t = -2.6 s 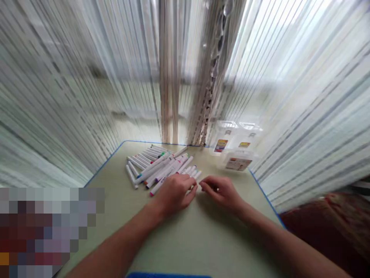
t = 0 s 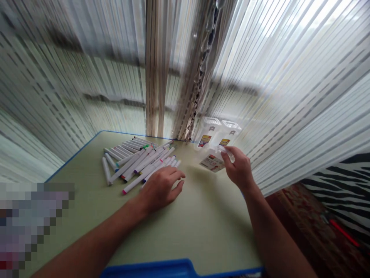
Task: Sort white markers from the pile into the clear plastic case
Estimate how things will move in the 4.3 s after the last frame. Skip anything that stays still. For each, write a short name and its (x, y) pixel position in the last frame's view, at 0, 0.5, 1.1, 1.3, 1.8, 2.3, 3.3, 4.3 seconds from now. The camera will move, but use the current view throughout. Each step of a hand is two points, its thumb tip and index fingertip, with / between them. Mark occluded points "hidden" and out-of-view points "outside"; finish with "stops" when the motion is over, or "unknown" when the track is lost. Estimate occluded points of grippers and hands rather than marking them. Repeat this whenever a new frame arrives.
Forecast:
clear plastic marker case with handle: (216, 159) (193, 192) (196, 159) (185, 167) (190, 177) (189, 183) (196, 188) (191, 186)
left hand: (182, 182)/(185, 181) (188, 175)/(186, 170) (183, 170)/(173, 150) (201, 188)/(189, 161) (181, 171)/(181, 168) (173, 171)/(175, 165) (175, 184)/(181, 175) (169, 175)/(177, 172)
right hand: (223, 153)/(221, 152) (199, 173)/(195, 174) (198, 172)/(200, 160) (183, 189)/(188, 164) (219, 161)/(211, 148) (208, 173)/(203, 170) (217, 188)/(210, 176) (213, 182)/(206, 174)

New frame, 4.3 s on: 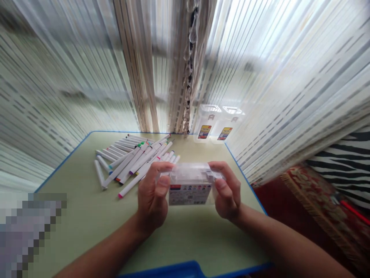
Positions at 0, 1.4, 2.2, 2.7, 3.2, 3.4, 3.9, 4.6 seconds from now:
clear plastic marker case with handle: (190, 185) (190, 197) (188, 189) (222, 192) (201, 178) (193, 170) (191, 176) (191, 177)
left hand: (164, 176)/(173, 171) (171, 183)/(170, 187) (169, 175)/(171, 181) (192, 176)/(181, 168) (183, 165)/(177, 158) (176, 160)/(172, 151) (176, 162)/(171, 156) (176, 162)/(168, 155)
right hand: (215, 179)/(206, 170) (210, 175)/(204, 181) (203, 160)/(196, 159) (192, 170)/(185, 169) (210, 156)/(195, 169) (223, 149)/(207, 145) (206, 164)/(207, 150) (207, 163)/(207, 148)

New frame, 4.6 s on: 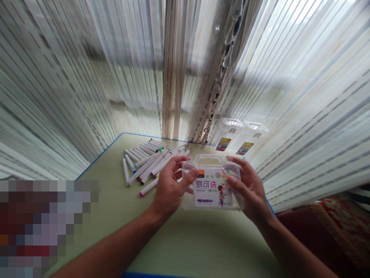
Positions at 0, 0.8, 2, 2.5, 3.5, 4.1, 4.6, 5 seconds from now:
clear plastic marker case with handle: (212, 187) (212, 186) (207, 191) (211, 178) (207, 172) (212, 173) (223, 220) (214, 199)
left hand: (199, 170)/(189, 162) (200, 172)/(187, 161) (216, 195)/(190, 155) (206, 187)/(189, 154) (173, 161)/(190, 147) (174, 161)/(192, 147) (220, 179)/(215, 180) (194, 180)/(190, 177)
right hand: (228, 176)/(229, 161) (227, 178)/(217, 167) (218, 204)/(208, 167) (240, 167)/(224, 163) (240, 163)/(234, 159) (247, 158)/(242, 153) (233, 168)/(226, 162) (259, 170)/(238, 167)

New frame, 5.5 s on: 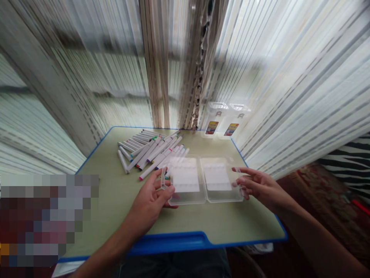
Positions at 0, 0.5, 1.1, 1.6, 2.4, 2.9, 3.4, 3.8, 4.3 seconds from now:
clear plastic marker case with handle: (202, 180) (215, 196) (211, 196) stops
white marker: (123, 161) (123, 161) (123, 161) (123, 161) (123, 161) (123, 161) (121, 167) (114, 167) (105, 148)
left hand: (177, 186)/(166, 170) (180, 206)/(184, 193) (193, 222)/(193, 198) (188, 215)/(188, 188) (167, 184)/(169, 170) (129, 139)/(129, 135) (123, 164)/(128, 157) (103, 163)/(104, 166) (106, 154)/(103, 158)
right hand: (239, 179)/(232, 170) (249, 190)/(242, 180) (231, 201)/(225, 180) (207, 208)/(201, 179) (193, 164)/(192, 156) (176, 143)/(177, 143) (158, 143)/(159, 141) (171, 152)/(169, 148) (183, 160)/(179, 156)

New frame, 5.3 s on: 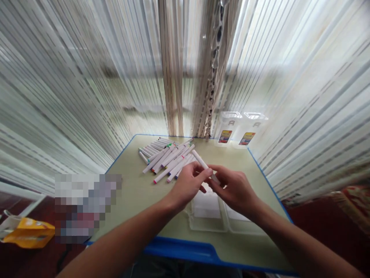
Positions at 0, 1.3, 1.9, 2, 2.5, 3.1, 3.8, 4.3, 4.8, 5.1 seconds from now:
left hand: (215, 169)/(210, 173) (198, 170)/(202, 164) (200, 172)/(203, 164) (201, 173)/(203, 164) (199, 169)/(204, 170) (202, 174)/(203, 166) (199, 168)/(204, 169) (203, 173)/(203, 171) (204, 174)/(203, 172) (204, 175)/(205, 170)
right hand: (206, 180)/(203, 171) (225, 161)/(222, 163) (224, 161)/(221, 162) (224, 160)/(221, 162) (225, 162)/(221, 163) (226, 161)/(222, 162) (226, 163)/(224, 163) (226, 164)/(223, 166) stops

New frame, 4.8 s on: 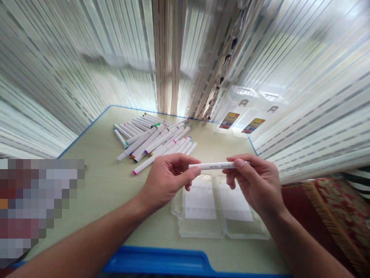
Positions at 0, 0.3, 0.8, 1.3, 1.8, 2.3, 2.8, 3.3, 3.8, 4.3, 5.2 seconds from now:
white marker: (214, 165) (214, 165) (214, 166) (216, 168) (216, 169) (215, 168) (214, 166) (218, 169) (218, 170) (215, 171) (219, 177)
left hand: (203, 170)/(201, 166) (204, 172)/(205, 164) (203, 170)/(203, 166) (197, 165)/(199, 167) (195, 168)/(200, 168) (205, 173)/(203, 169) (205, 174)/(204, 166) (200, 165)/(201, 169) (204, 171)/(205, 171) (208, 176)/(206, 172) (209, 180)/(211, 174)
right hand: (234, 159)/(228, 160) (233, 159)/(228, 161) (233, 161)/(228, 163) (232, 166)/(228, 164) (232, 166)/(228, 164) (232, 163)/(228, 162) (233, 161)/(228, 162) (232, 166)/(228, 164) (231, 165)/(227, 164) (218, 174)/(220, 170) (210, 181)/(215, 177)

